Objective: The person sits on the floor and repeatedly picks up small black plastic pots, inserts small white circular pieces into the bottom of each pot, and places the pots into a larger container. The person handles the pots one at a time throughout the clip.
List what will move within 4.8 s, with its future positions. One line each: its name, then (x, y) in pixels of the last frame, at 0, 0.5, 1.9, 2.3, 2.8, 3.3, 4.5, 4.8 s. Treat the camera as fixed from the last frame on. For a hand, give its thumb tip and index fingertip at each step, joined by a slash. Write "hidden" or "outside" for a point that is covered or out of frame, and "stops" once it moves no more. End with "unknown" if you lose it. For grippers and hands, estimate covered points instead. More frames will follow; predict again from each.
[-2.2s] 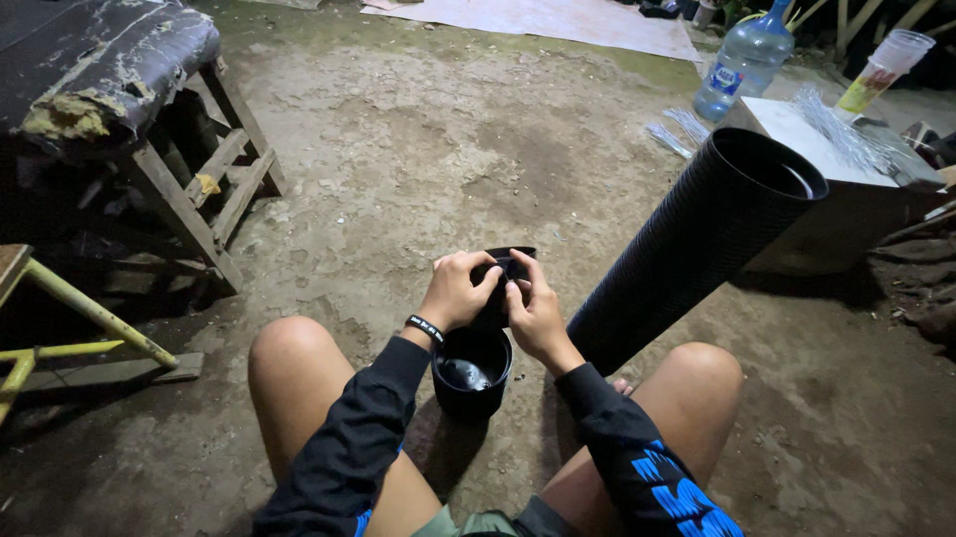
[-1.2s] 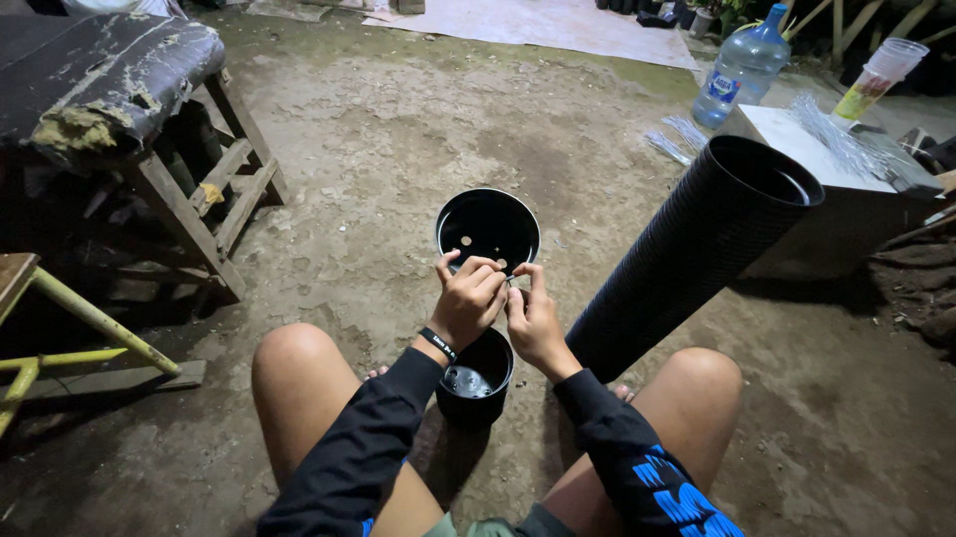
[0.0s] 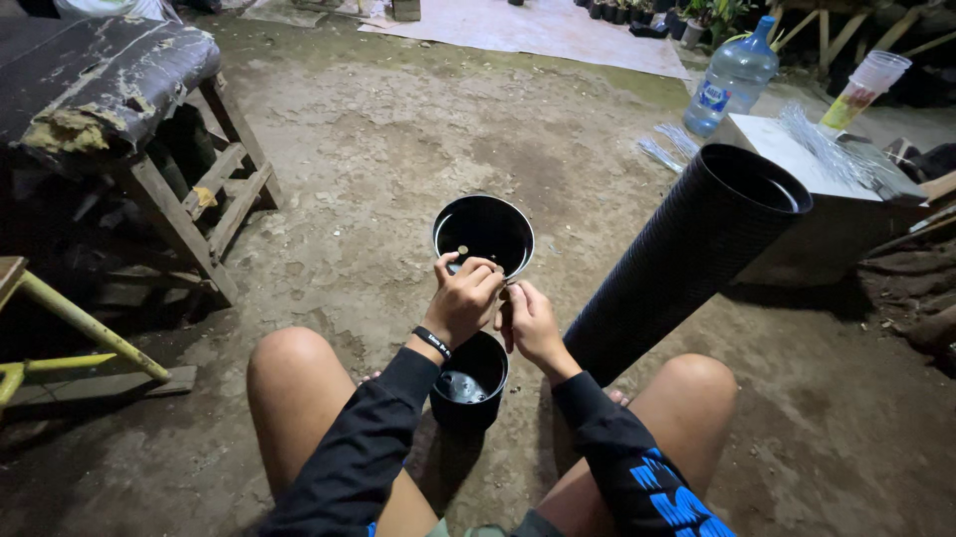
small black plastic pot: (482, 243) (490, 288) (477, 275) (483, 273) (475, 273) (476, 271) (480, 250) (476, 250)
left hand: (498, 290)/(499, 282) (501, 302)/(499, 299) (504, 311)/(498, 299) (504, 303)/(496, 299) (496, 287)/(490, 285) (498, 287)/(491, 287) (502, 296)/(497, 294) (498, 296)/(492, 295)
right hand: (509, 287)/(501, 299) (509, 307)/(507, 292) (505, 307)/(503, 290) (509, 299)/(509, 292) (520, 296)/(518, 261) (509, 304)/(512, 263) (509, 295)/(524, 270) (506, 295)/(499, 298)

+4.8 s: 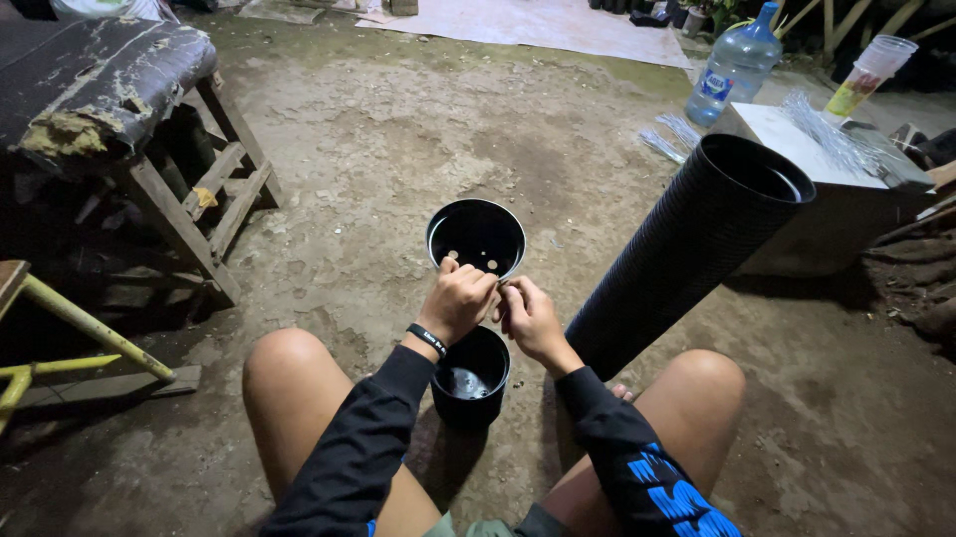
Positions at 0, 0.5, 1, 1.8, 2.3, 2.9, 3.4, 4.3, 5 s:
small black plastic pot: (475, 245) (486, 270) (501, 273) (494, 248) (503, 251) (502, 253) (490, 254) (489, 239) (496, 230)
left hand: (497, 291)/(491, 290) (501, 297)/(497, 297) (445, 283)/(458, 266) (502, 290)/(501, 287) (502, 291)/(503, 284) (503, 291)/(502, 284) (496, 280)/(493, 279) (499, 281)/(496, 277) (508, 281)/(508, 278)
right hand: (505, 290)/(499, 292) (507, 299)/(505, 285) (533, 298)/(540, 289) (512, 286)/(514, 279) (513, 287)/(514, 281) (513, 290)/(513, 281) (521, 288)/(520, 255) (508, 290)/(513, 257) (513, 281)/(520, 265)

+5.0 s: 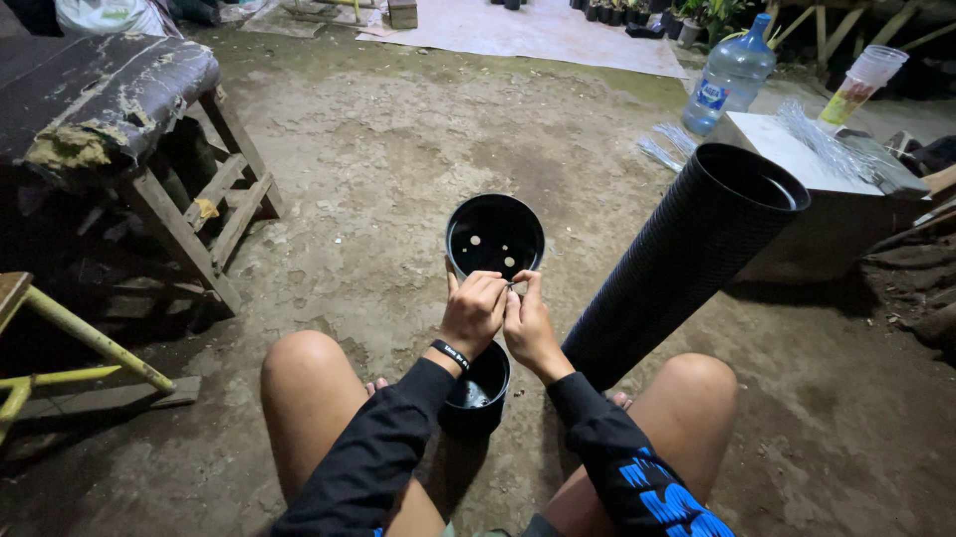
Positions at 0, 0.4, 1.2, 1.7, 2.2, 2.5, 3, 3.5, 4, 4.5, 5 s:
small black plastic pot: (494, 242) (492, 238) (505, 247) (790, 171) (744, 182) stops
small black plastic pot: (474, 388) (474, 388) (474, 388) (448, 386) (460, 377) (462, 377) (475, 353) (487, 293) (488, 286) (472, 269) (477, 247)
left hand: (506, 292)/(506, 289) (503, 290)/(503, 285) (494, 312)/(508, 291) (448, 422)/(449, 421) (464, 412)/(469, 411) (469, 417)/(472, 415) (489, 326)/(485, 323) (486, 281)/(484, 277) (490, 284)/(488, 280) (492, 286)/(489, 280) (496, 292)/(497, 290)
right hand: (511, 292)/(518, 276) (510, 296)/(528, 270) (549, 288)/(545, 275) (746, 235)/(766, 219) (598, 257)/(612, 238) (511, 323)/(513, 307) (495, 328)/(500, 324) (511, 294)/(517, 262) (501, 298)/(507, 260) (503, 299)/(508, 261) (504, 295)/(512, 268)

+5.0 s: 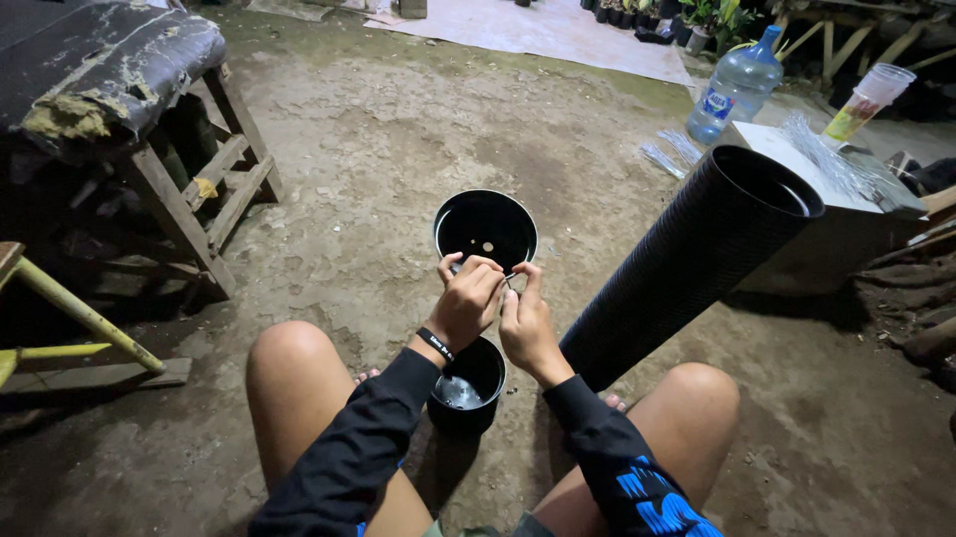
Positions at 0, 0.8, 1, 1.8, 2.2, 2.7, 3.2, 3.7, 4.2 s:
small black plastic pot: (485, 240) (480, 234) (485, 239) (494, 302) (492, 288) (503, 297) (481, 276) (486, 272) (478, 273)
left hand: (503, 287)/(503, 285) (499, 289)/(503, 279) (497, 284)/(500, 280) (496, 295)/(497, 291) (465, 279)/(482, 265) (447, 294)/(457, 284) (501, 307)/(495, 299) (503, 300)/(494, 296) (498, 284)/(492, 283)
right hand: (511, 290)/(519, 264) (508, 286)/(527, 265) (509, 284)/(500, 290) (505, 293)/(503, 281) (512, 306)/(513, 296) (545, 309)/(544, 299) (508, 303)/(508, 284) (514, 295)/(517, 285) (512, 299)/(514, 260)

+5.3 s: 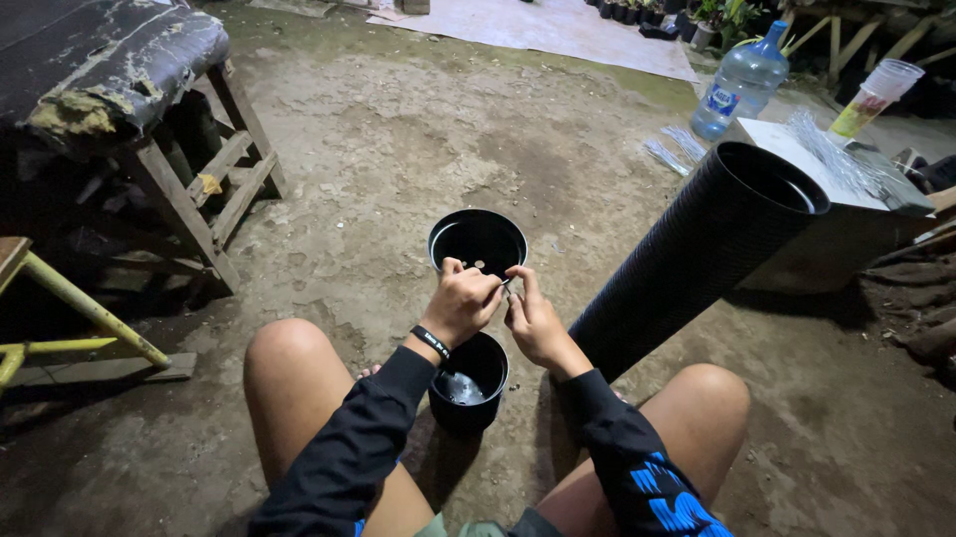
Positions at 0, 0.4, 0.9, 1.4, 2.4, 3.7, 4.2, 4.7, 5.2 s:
small black plastic pot: (478, 252) (481, 250) (481, 252) (476, 258) (506, 289) (505, 252) stops
left hand: (503, 290)/(496, 292) (505, 294)/(497, 295) (505, 293)/(499, 297) (498, 291)/(491, 296) (449, 292)/(468, 265) (507, 289)/(506, 279) stops
right hand: (510, 298)/(509, 273) (510, 294)/(512, 276) (510, 291)/(518, 269) (507, 302)/(518, 298) (546, 305)/(550, 292) (520, 291)/(523, 283) stops

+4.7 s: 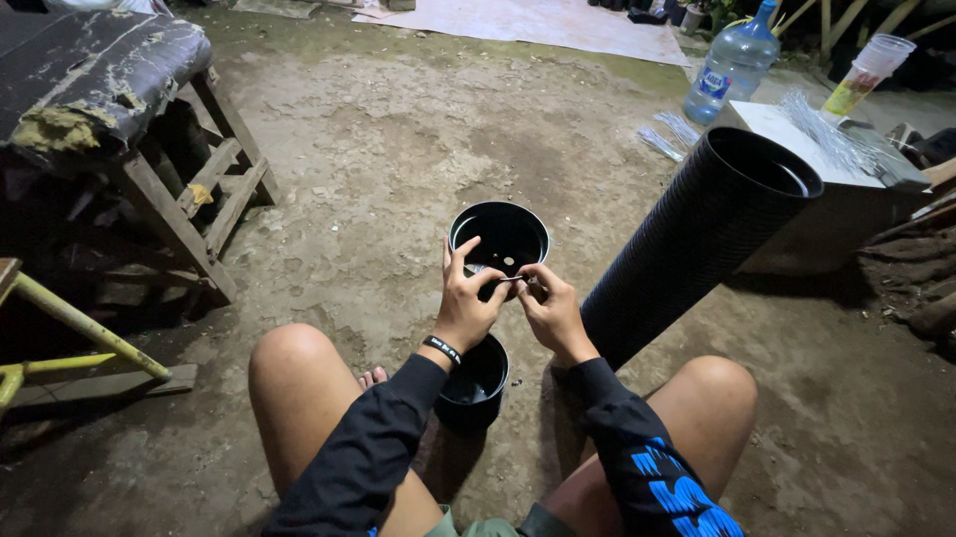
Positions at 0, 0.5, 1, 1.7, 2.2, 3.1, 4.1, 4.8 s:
small black plastic pot: (499, 251) (499, 253) (499, 252) (489, 257) (489, 254) (487, 248) (490, 229) (493, 227)
right hand: (518, 284)/(520, 276) (517, 285)/(517, 278) (518, 285)/(517, 277) (510, 288)/(515, 246) (506, 290)/(512, 249) (508, 289)/(509, 260) (510, 285)/(512, 268) (510, 283)/(512, 269)

